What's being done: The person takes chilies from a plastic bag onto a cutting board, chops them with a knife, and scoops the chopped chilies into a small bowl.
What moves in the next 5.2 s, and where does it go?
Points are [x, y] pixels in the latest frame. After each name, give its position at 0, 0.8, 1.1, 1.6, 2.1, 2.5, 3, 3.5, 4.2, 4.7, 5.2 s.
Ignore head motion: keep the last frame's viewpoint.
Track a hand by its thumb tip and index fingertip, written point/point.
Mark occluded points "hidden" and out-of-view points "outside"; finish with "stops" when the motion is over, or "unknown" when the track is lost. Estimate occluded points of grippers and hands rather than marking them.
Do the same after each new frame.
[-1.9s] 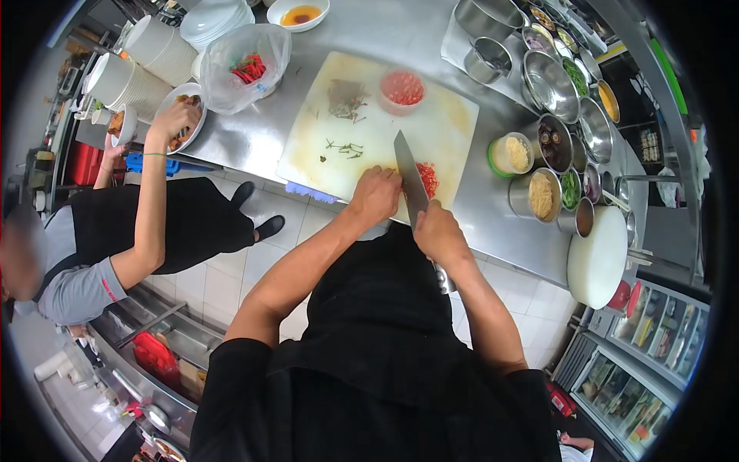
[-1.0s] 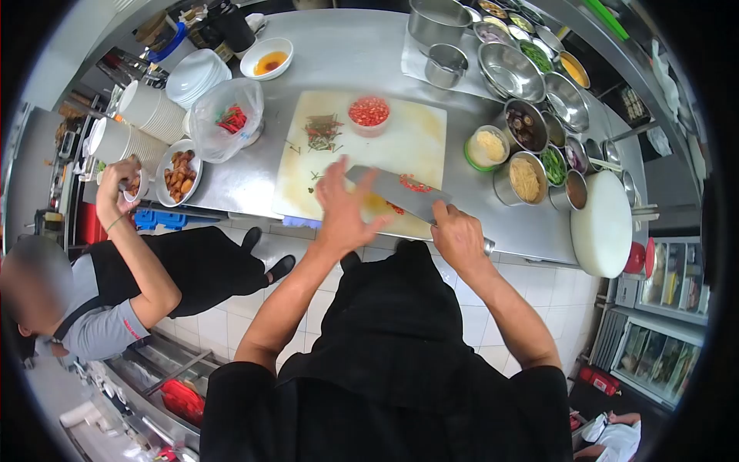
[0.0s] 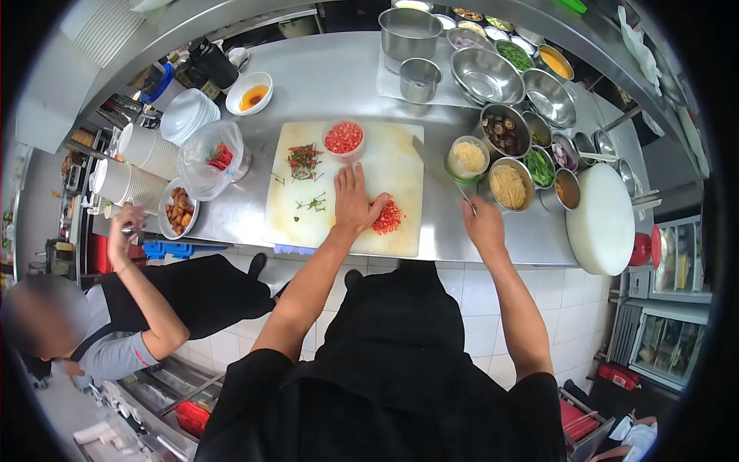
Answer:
steel cleaver: [464, 196] [441, 216] [410, 228] [393, 222] [368, 182] [397, 210] [421, 216] [416, 215] [408, 219] stops
pile of chopped red chili: [388, 216] [390, 214] [391, 213] [368, 184] hidden hidden hidden hidden hidden hidden hidden
left hand: [386, 192]/[355, 161] [399, 227]/[387, 183] [408, 213]/[387, 189] [383, 188]/[377, 173] [355, 117]/[353, 118] [354, 119]/[352, 118] [362, 128]/[362, 121] [337, 131]/[339, 126] [342, 138]/[350, 127] [311, 139]/[306, 131] [332, 145]/[330, 141]
right hand: [466, 200]/[473, 205] [459, 227]/[460, 242] [423, 242]/[426, 256] [397, 241]/[400, 252] [376, 184]/[379, 198] [415, 228]/[416, 241] [434, 236]/[434, 250] [431, 236]/[431, 250] [424, 236]/[427, 249] stops

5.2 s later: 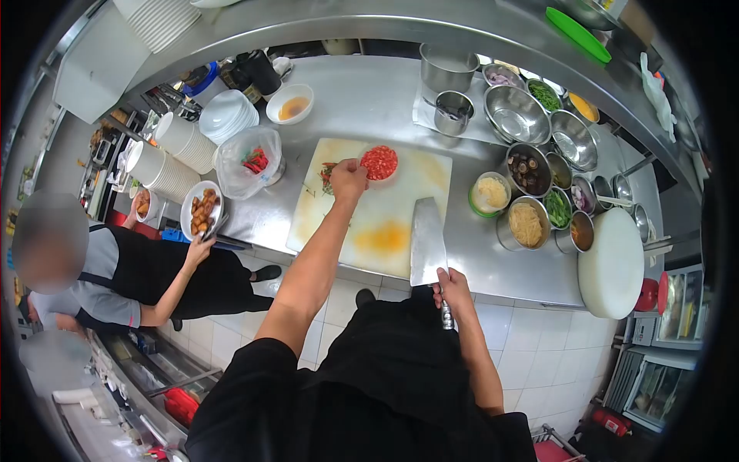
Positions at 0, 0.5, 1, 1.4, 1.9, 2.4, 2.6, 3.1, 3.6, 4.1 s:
steel cleaver: [428, 246] [429, 247] [432, 193] [409, 238] [409, 238] [412, 196] [417, 198] [431, 208] [430, 211] [428, 215]
small plastic bowl of chopped chili: [379, 164] [384, 169] [385, 169] [383, 169] [381, 192] [383, 169] stops
left hand: [365, 166]/[363, 162] [368, 172]/[365, 167] [362, 220]/[363, 215] [342, 267]/[342, 259] [357, 253]/[357, 244] [254, 170]/[254, 162] [259, 157]/[255, 163] [269, 151]/[265, 151] unknown
right hand: [439, 266]/[437, 276] [439, 266]/[437, 277] [427, 238]/[434, 216] [380, 191]/[395, 158] [375, 202]/[374, 161] [405, 243]/[419, 212] [397, 252]/[417, 226] [411, 250]/[421, 231] unknown

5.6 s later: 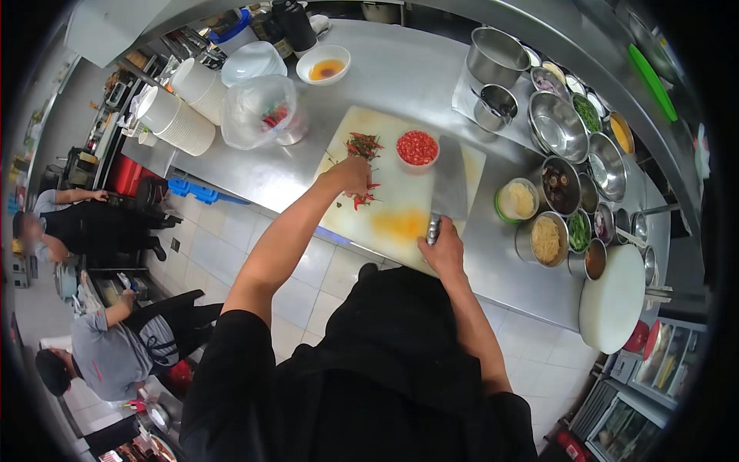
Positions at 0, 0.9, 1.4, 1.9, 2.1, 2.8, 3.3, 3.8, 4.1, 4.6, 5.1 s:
steel cleaver: [448, 185] [458, 216] [442, 238] [442, 238] [443, 238] [416, 216] stops
bunch of red chilies: [365, 194] [399, 210] [395, 229] [409, 223] [409, 226] stops
left hand: [364, 191]/[365, 186] [401, 204]/[402, 201] [369, 195]/[376, 189] [404, 207]/[408, 203] [402, 222]/[399, 213] [404, 235]/[406, 230] stops
right hand: [423, 236]/[443, 214] [455, 265]/[465, 259] [457, 272]/[461, 267] unknown

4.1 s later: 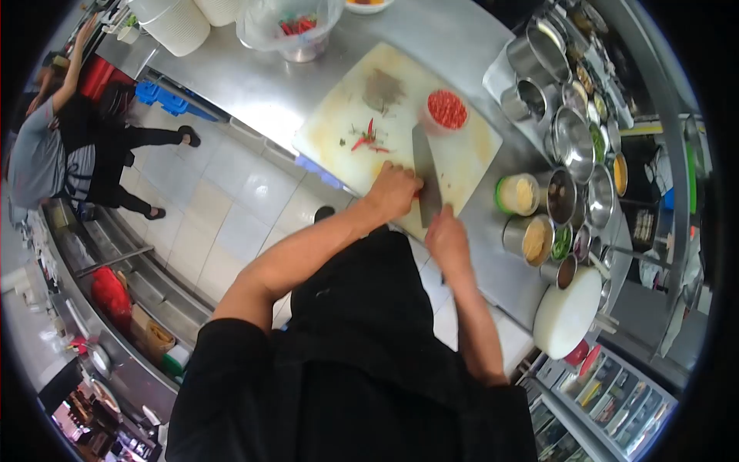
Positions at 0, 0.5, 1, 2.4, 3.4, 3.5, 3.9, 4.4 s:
bunch of red chilies: [364, 144] [364, 144] [364, 144] [364, 144] [364, 144] [364, 144] [384, 162] [408, 183]
left hand: [406, 194]/[413, 190] [410, 191]/[412, 188] [409, 190]/[411, 188] [405, 190]/[408, 189] [408, 188]/[407, 189] [409, 184]/[408, 184] [379, 155]/[388, 149] [403, 179]/[407, 167]

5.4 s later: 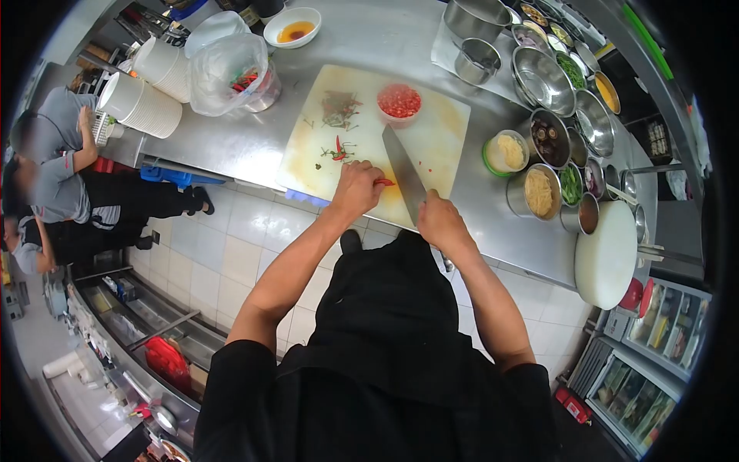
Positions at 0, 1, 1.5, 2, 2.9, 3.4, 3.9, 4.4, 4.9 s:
bunch of red chilies: [385, 181] [396, 185] stops
left hand: [380, 181]/[381, 176] [388, 187]/[389, 185] [390, 187]/[391, 185] [385, 187]/[385, 186] [387, 185]/[388, 184] [386, 187]/[390, 185] [388, 186]/[391, 183] [392, 188]/[392, 186] [394, 193]/[392, 191]
right hand: [425, 205]/[431, 201] [415, 205]/[423, 201] [416, 203]/[424, 200] [414, 202]/[422, 200] [414, 202]/[423, 201] [421, 190]/[432, 191] [422, 203]/[430, 200] [418, 205]/[425, 201] [415, 209]/[426, 209]

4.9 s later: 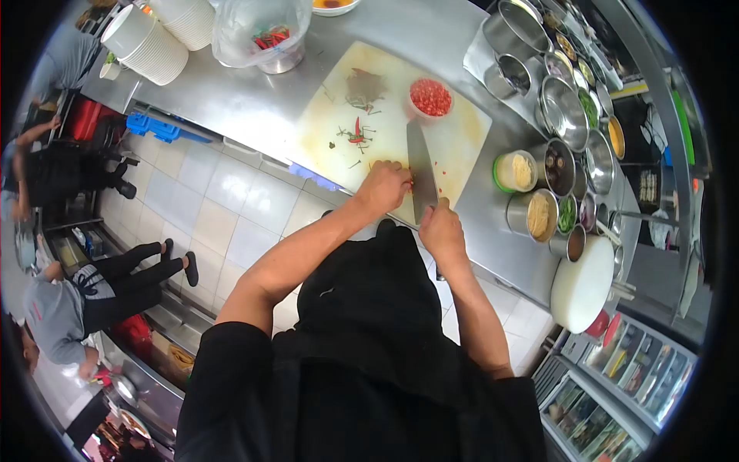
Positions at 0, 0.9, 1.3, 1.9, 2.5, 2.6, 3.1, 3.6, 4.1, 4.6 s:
steel cleaver: [421, 172] [422, 175] [421, 178] [422, 178] [422, 185] [426, 184] stops
red chili peppers: [358, 128] [358, 128] [358, 128] [358, 128] [359, 133] [363, 130] [408, 187] [405, 180] stops
left hand: [407, 189]/[405, 186] [401, 182]/[403, 181] [402, 181]/[402, 180] [404, 178]/[403, 179] [362, 137]/[359, 129] [360, 132]/[356, 125] [395, 184]/[402, 179] [388, 172]/[391, 168] [380, 139]/[380, 135] [397, 186]/[400, 176]

